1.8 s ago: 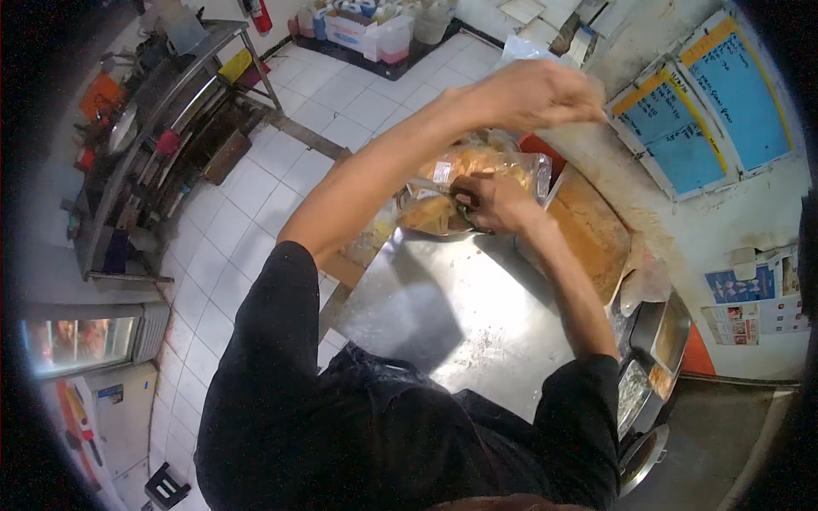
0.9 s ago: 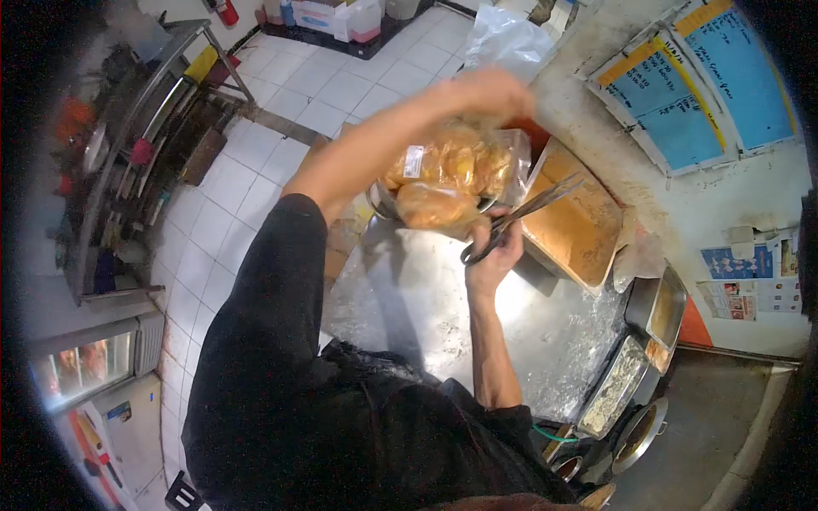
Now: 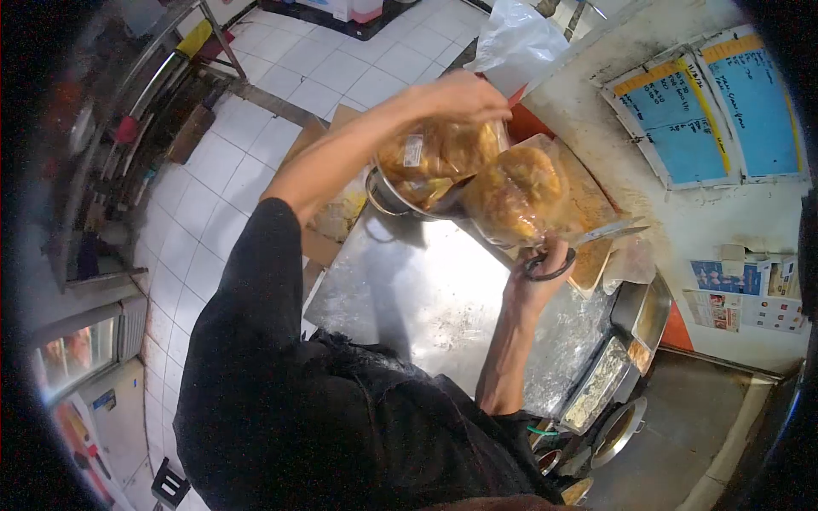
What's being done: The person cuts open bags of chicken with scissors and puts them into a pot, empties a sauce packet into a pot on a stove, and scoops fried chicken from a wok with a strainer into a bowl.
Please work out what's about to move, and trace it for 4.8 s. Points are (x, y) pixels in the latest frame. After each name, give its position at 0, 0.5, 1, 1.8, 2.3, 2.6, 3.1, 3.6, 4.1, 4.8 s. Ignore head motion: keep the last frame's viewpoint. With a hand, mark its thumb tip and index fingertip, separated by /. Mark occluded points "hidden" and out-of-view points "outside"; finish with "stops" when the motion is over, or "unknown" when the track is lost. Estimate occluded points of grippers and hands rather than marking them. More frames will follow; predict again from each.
black-handled scissors: (575, 243) (596, 169) (547, 142) (542, 169) (519, 163) (497, 147) (455, 172) (483, 204) (505, 198) (499, 179)
small clear bag of chicken: (518, 194) (508, 140) (483, 181) (486, 201) stops
labelled clear bag of chicken: (445, 147) (416, 110) (438, 121) (446, 140) (441, 144) (441, 146) (452, 148) (444, 172) (444, 180) (455, 168)
labelled clear bag of chicken: hidden hidden hidden hidden hidden hidden hidden hidden (455, 138) (474, 66)
left hand: (504, 117)/(492, 112) (437, 35)/(412, 48) (477, 80)/(457, 61) (508, 105)/(505, 95) (524, 128)/(517, 118) (526, 133)/(517, 125) (491, 73)/(488, 62) (484, 129)/(499, 115) (496, 124)/(490, 116) outside
right hand: (560, 234)/(550, 242) (568, 172)/(562, 176) (525, 150)/(523, 142) (525, 219)/(544, 161) (503, 192)/(521, 160) (498, 163)/(517, 146) (473, 207)/(468, 175) (464, 216)/(473, 211) (485, 205)/(483, 202) (508, 154)/(487, 146)

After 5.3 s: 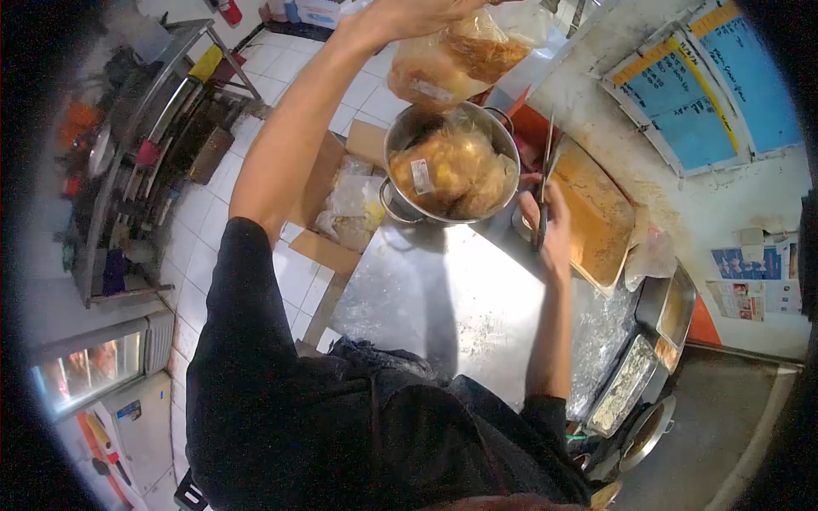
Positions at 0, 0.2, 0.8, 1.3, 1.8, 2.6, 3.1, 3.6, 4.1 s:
black-handled scissors: (544, 181) (571, 167) (544, 154) (529, 150) (475, 171) (466, 163) (488, 204) (495, 216) (515, 190)
labelled clear bag of chicken: (464, 59) (471, 91) (453, 148) (456, 152) (435, 163) (435, 163) (457, 176) (460, 173) (434, 180)
left hand: outside (525, 39)/(509, 29) (514, 91)/(503, 80) (533, 99)/(521, 84) (478, 8)/(455, 9) (383, 60)/(379, 54) (469, 131)/(460, 120) (466, 124)/(466, 121) (470, 99)/(473, 95)
right hand: (518, 197)/(523, 186) (544, 199)/(563, 165) (535, 194)/(545, 150) (518, 179)/(532, 152) (482, 183)/(482, 167) (478, 194)/(473, 168) (474, 229)/(480, 217) (472, 232)/(479, 223) (497, 197)/(499, 196)

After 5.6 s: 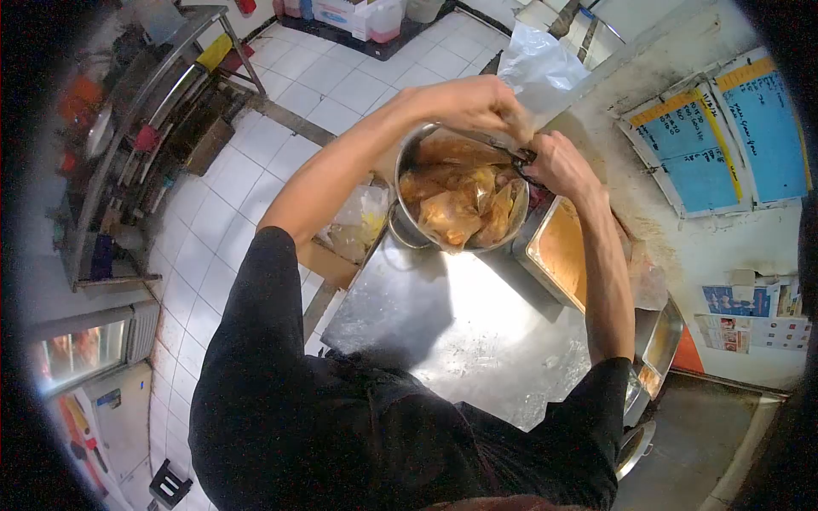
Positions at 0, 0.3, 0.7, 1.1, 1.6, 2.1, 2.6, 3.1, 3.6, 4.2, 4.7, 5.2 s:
black-handled scissors: (509, 151) (475, 194) (481, 200) (495, 219) (536, 224) (531, 232) (529, 229) (534, 235) (524, 227) (524, 229) (513, 217) (514, 207)
large clear bag of chicken: (458, 149) (439, 164) (439, 164) (439, 164) (470, 184) (478, 195) (474, 205) (472, 227) (457, 234) (453, 237) (443, 234) (435, 228)
clear bag of chicken: hidden hidden hidden hidden hidden hidden hidden hidden (445, 196) (445, 193) (435, 174) (437, 161)
left hand: (516, 137)/(526, 133) (388, 90)/(383, 86) (384, 112)/(377, 102) (483, 151)/(476, 150) (479, 181)/(465, 170) (465, 176)/(464, 172) (463, 179)/(457, 169) (444, 185)/(440, 185) (436, 188)/(443, 182) (430, 189)/(430, 184) (455, 180)/(462, 152) (446, 159)/(443, 152)
right hand: (529, 170)/(520, 149) (501, 215)/(489, 191) (498, 222)/(492, 200) (488, 246)/(494, 228) (511, 235)/(512, 236) (511, 238)/(512, 236) (507, 238)/(508, 236) (515, 244)/(516, 241) (505, 240)/(504, 238) (503, 243)/(506, 242) (496, 235)/(503, 225) (495, 213)/(497, 214)

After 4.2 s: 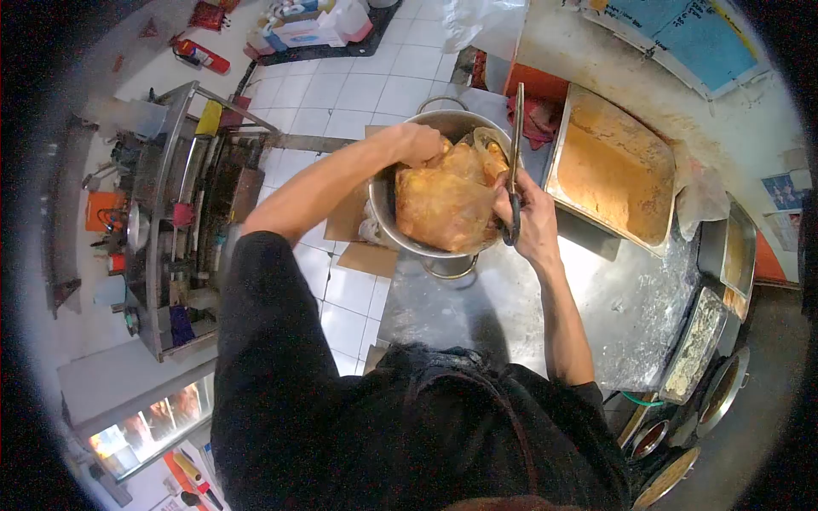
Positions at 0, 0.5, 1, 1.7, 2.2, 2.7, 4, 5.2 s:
black-handled scissors: (515, 172) (499, 164) (498, 149) (506, 115) (487, 110) (419, 152) (534, 255) (534, 255)
clear bag of chicken: (458, 158) (428, 147) (427, 133) (418, 129) (425, 139) (422, 144) (422, 144) hidden
left hand: (425, 164)/(424, 159) (422, 150)/(419, 120) (410, 133)/(405, 127) (418, 91)/(415, 83) (447, 96)/(447, 84) outside (377, 317)/(364, 308) (469, 362)/(469, 358)
right hand: (494, 196)/(500, 193) (484, 190)/(492, 175) (473, 167)/(485, 166) (514, 170)/(497, 105) (482, 150)/(462, 104) (386, 180)/(370, 144) (444, 377)/(442, 347) (364, 441)/(364, 436)

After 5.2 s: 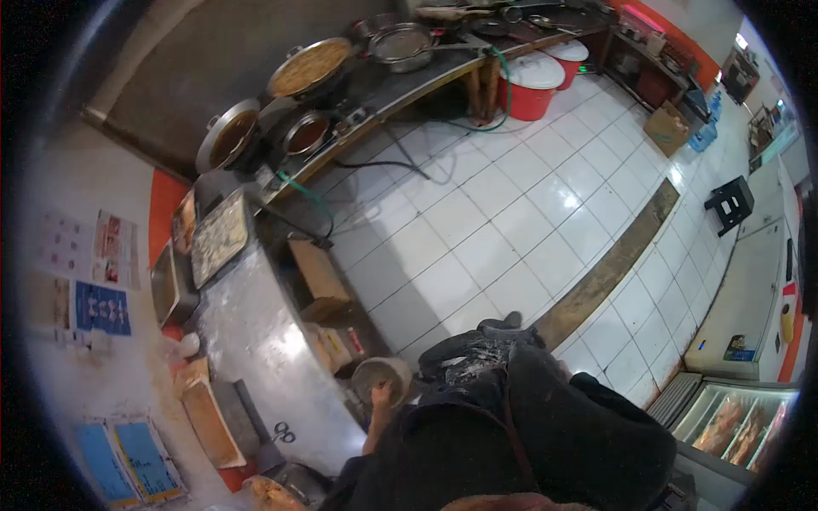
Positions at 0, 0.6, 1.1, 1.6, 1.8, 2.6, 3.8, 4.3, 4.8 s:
left hand: (386, 379)/(388, 379) (481, 286)/(471, 284) (534, 146)/(526, 145) (564, 100)/(556, 103) (558, 112)/(550, 114) (578, 32)/(573, 33) outside/(539, 1) (603, 35)/(603, 40) (622, 50)/(622, 55)
right hand: (547, 359)/(548, 359) (609, 225)/(607, 226) (621, 230)/(619, 234) (640, 139)/(638, 142) (641, 114)/(639, 117) (636, 75)/(635, 80) outside outside outside

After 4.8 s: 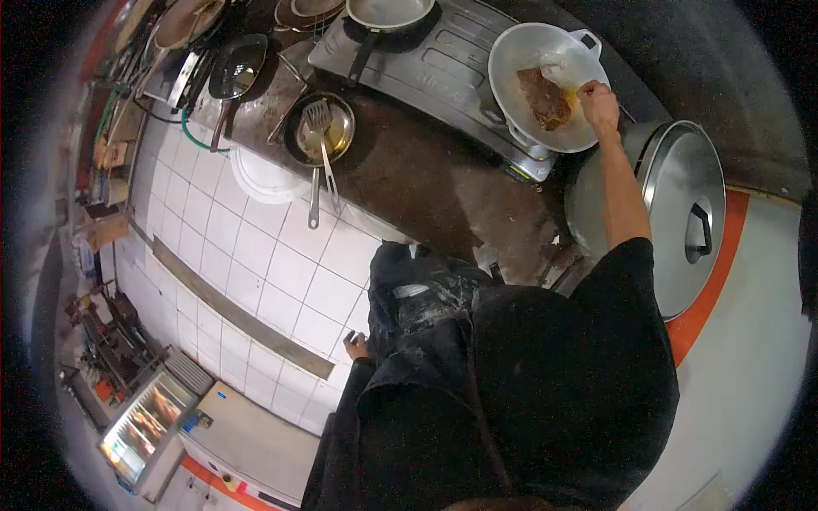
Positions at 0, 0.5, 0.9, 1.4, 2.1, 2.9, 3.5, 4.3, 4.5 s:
clear packet of brown sauce: (547, 96) (579, 85) (575, 86) (567, 89) (587, 84) (593, 82) (519, 148) (384, 191) (360, 203)
left hand: (359, 332)/(351, 330) (347, 309)/(337, 305) (361, 318)/(352, 313) (355, 311)/(348, 307) (385, 211)/(375, 200) (560, 101)/(546, 71) (501, 117)/(503, 89) (377, 195)/(379, 199) (361, 216)/(363, 214)
right hand: (579, 92)/(585, 90) (613, 67)/(618, 65) (620, 63)/(624, 60) (613, 66)/(617, 64) (636, 80)/(631, 78) (635, 63)/(632, 62) (564, 124)/(561, 119) (489, 165)/(501, 169) (482, 162)/(495, 170)

